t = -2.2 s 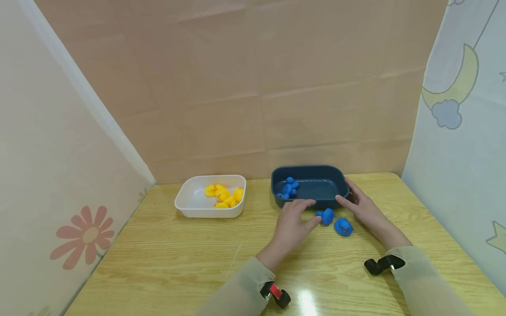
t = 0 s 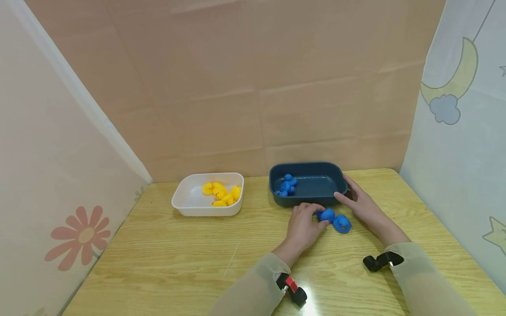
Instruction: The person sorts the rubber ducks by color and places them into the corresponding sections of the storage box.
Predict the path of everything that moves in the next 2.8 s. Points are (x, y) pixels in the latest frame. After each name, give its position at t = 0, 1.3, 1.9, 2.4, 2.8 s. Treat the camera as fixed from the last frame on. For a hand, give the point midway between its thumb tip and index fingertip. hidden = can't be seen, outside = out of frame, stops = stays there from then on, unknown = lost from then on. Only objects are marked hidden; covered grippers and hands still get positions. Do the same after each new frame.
blue rubber duck: (327, 215) (316, 207) (313, 193) (306, 182) (304, 178)
left hand: (333, 219) (321, 208) (317, 194) (312, 182) (310, 176)

